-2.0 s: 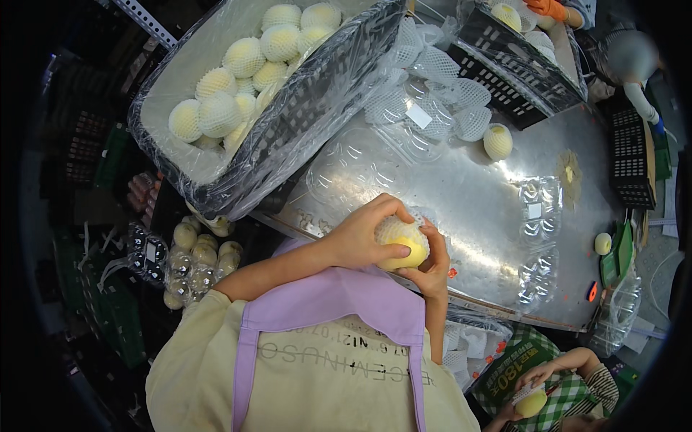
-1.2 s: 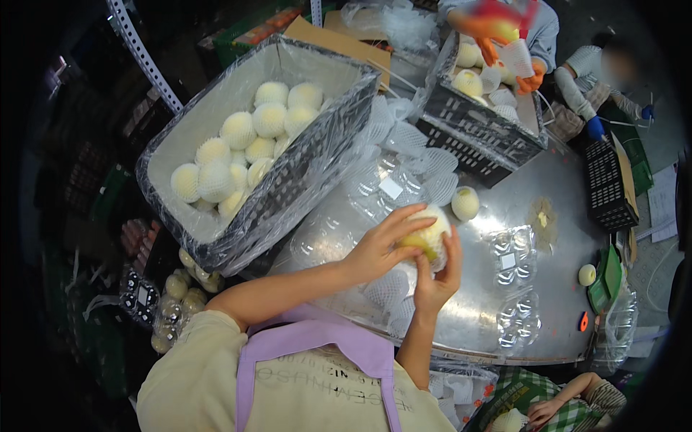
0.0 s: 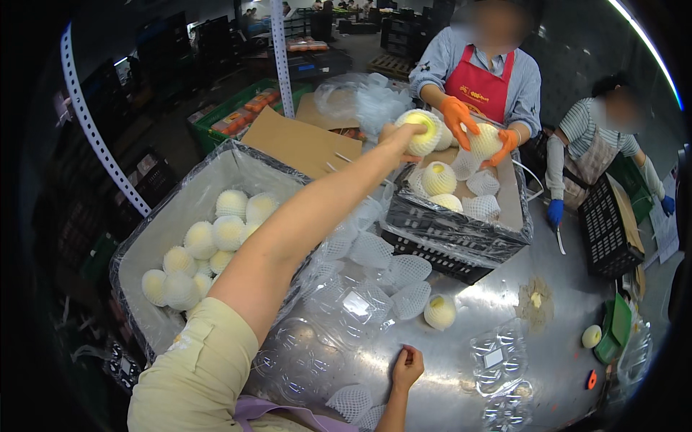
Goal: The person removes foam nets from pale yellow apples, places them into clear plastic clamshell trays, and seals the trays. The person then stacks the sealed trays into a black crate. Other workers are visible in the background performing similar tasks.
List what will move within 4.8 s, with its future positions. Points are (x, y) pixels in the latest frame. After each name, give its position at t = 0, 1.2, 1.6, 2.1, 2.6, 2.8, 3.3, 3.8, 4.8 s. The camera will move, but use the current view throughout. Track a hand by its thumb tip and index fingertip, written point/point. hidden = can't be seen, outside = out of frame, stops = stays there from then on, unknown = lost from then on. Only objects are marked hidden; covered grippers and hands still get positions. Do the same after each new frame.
yellow apple in foam net: (418, 132) (417, 139) (421, 145) (430, 149) (493, 94) (493, 94) (493, 94) hidden hidden
blemished yellow apple in foam net: (483, 141) (483, 141) (483, 141) (483, 141) (532, 296) (524, 294) (526, 340) (537, 390) (478, 391)
left hand: (426, 127)/(416, 130) (416, 133)/(406, 132) (414, 138)/(400, 135) (416, 141)/(403, 134) (422, 131)/(404, 123) (430, 177)/(427, 161) (503, 337)/(510, 295) (500, 359)/(502, 362) (403, 367)/(420, 349)
right hand: (406, 351)/(405, 348) (402, 351)/(402, 348) (400, 351)/(401, 347) (400, 349)/(401, 346) (512, 294)/(540, 290) (502, 294)/(528, 287) (480, 340)/(521, 322) (469, 382)/(507, 373) (465, 386)/(497, 383)

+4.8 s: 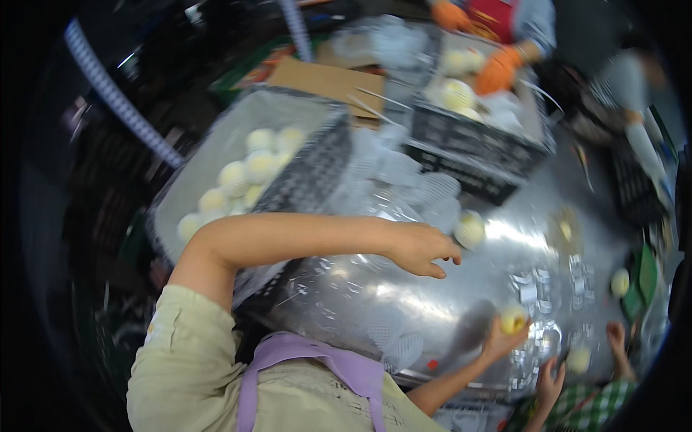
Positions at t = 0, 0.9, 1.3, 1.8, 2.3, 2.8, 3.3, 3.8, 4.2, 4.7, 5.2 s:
blemished yellow apple in foam net: (512, 320) hidden hidden (574, 365) stops
yellow apple in foam net: hidden (247, 218) (233, 210) (299, 313) (357, 311) (348, 308) (352, 314) (375, 323) stops
white foam net: hidden (250, 217) (237, 208) (303, 312) (359, 311) (348, 305) (352, 312) (378, 322) (375, 321) (383, 320) (402, 318)
left hand: (437, 278)/(454, 260) (234, 235)/(247, 214) (233, 227)/(239, 191) (270, 302)/(316, 290) (333, 291)/(366, 294) (320, 284)/(357, 287) (330, 316)/(353, 287) (370, 354)/(377, 296) (364, 353)/(373, 292) (361, 334)/(377, 291) (369, 333)/(377, 289)
right hand: (500, 318)/(530, 318) (504, 334)/(535, 336) (483, 336)/(502, 331) (362, 349)/(392, 287) (347, 328)/(373, 299) (360, 316)/(364, 302) (366, 309)/(370, 300) (411, 308)/(399, 309) (399, 311)/(402, 318) (424, 312)/(414, 316) (431, 315)/(427, 321)

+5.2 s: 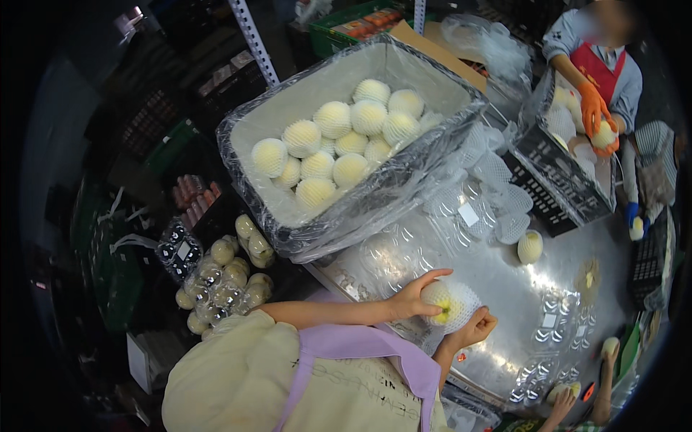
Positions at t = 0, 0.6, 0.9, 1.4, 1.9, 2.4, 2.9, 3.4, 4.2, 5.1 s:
yellow apple in foam net: (443, 303) (436, 316) (439, 307) (441, 304) (431, 302) (422, 302) (422, 300) (420, 299) (447, 311) (422, 300)
white foam net: (458, 306) (475, 322) (481, 295) stops
left hand: (438, 313)/(452, 272) (436, 314)/(455, 298) (439, 305)/(448, 290) (433, 277)/(443, 290) (431, 279)/(442, 290) (421, 282)/(436, 291) (417, 279)/(434, 286) (415, 278)/(430, 284) (434, 311)/(444, 291) (423, 275)/(429, 280)
right hand: (485, 309)/(478, 314) (499, 315)/(495, 320) (478, 316)/(497, 307) (429, 319)/(457, 303) (425, 316)/(451, 301) (408, 322)/(438, 313) (422, 323)/(438, 315) (421, 322)/(434, 320) (475, 315)/(460, 295) (436, 306)/(445, 288)

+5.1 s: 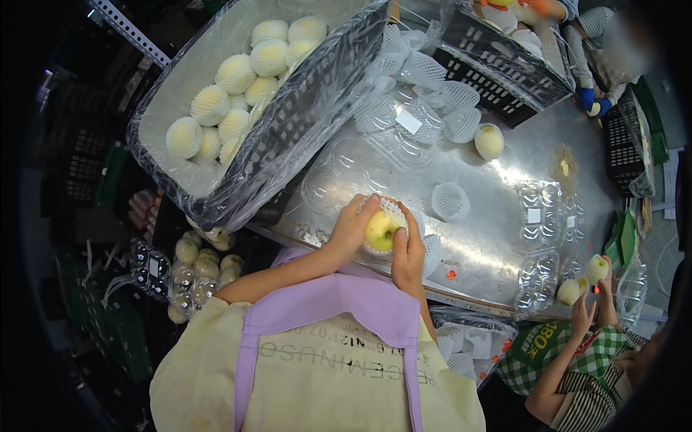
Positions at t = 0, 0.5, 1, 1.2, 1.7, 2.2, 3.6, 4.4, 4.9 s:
yellow apple in foam net: (382, 228) (391, 235) (395, 236) (396, 237) (401, 234) (403, 235) (400, 233) (388, 241) (380, 228)
left hand: (374, 199)/(383, 204) (381, 201)/(393, 200) (390, 214)/(399, 207) (392, 214)/(403, 211) (397, 230)/(402, 208) (392, 260)/(404, 206) (389, 228)/(399, 218) (391, 231)/(397, 212) (358, 188)/(398, 208)
right hand: (398, 230)/(403, 207) (424, 224)/(408, 213) (427, 227)/(410, 215) (426, 229)/(411, 217) (433, 223)/(415, 212) (436, 218)/(416, 211) (383, 256)/(420, 211) (381, 261)/(395, 215) (378, 269)/(429, 205)

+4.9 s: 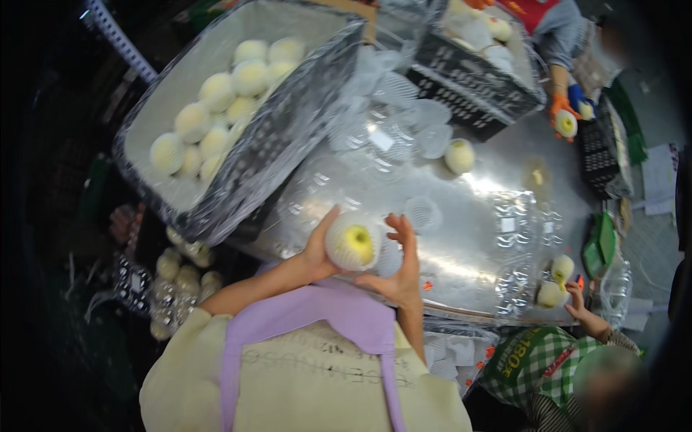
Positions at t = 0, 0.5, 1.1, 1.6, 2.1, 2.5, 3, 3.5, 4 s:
yellow apple in foam net: (354, 242) (358, 253) (357, 241) (365, 232) (369, 238) (358, 226) (363, 240) (361, 240) (367, 249)
left hand: (331, 205)/(371, 223) (346, 216)/(374, 232) (343, 212)/(369, 224) (351, 218)/(363, 211) (376, 252)/(377, 214) (360, 232)/(357, 204) (345, 229)/(366, 221) (365, 243)/(364, 216) (356, 223)/(372, 224)
right hand: (353, 281)/(399, 218) (335, 284)/(382, 226) (353, 278)/(388, 220) (351, 259)/(400, 219) (376, 249)/(394, 217) (385, 241)/(386, 231) (404, 235)/(393, 224) (374, 259)/(396, 229) (360, 269)/(378, 224)

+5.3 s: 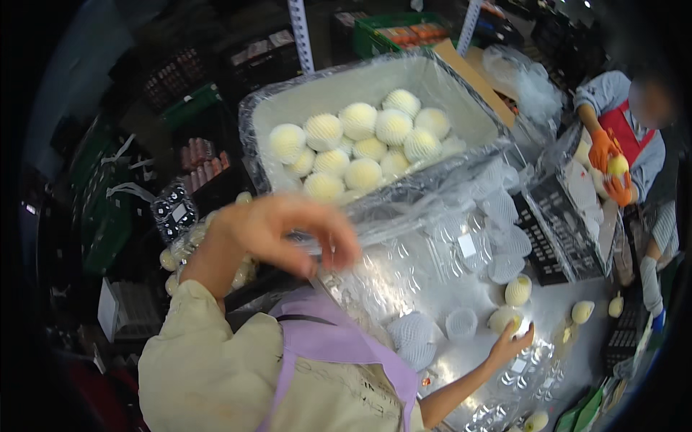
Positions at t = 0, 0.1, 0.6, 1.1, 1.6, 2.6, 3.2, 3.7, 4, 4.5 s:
yellow apple in foam net: hidden hidden hidden hidden hidden (397, 150) (409, 308) (414, 322) (411, 303) (410, 301)
left hand: (324, 295)/(366, 274) (328, 229)/(360, 207) (372, 201)/(385, 186) unknown
right hand: (512, 318)/(534, 320) (515, 324)/(533, 325) (484, 349)/(496, 349) (480, 343)/(486, 340) (472, 338)/(479, 335) (452, 342)/(457, 339) (420, 339)/(459, 305) (405, 338)/(447, 313) (404, 321)/(441, 308) (438, 325)/(438, 314)

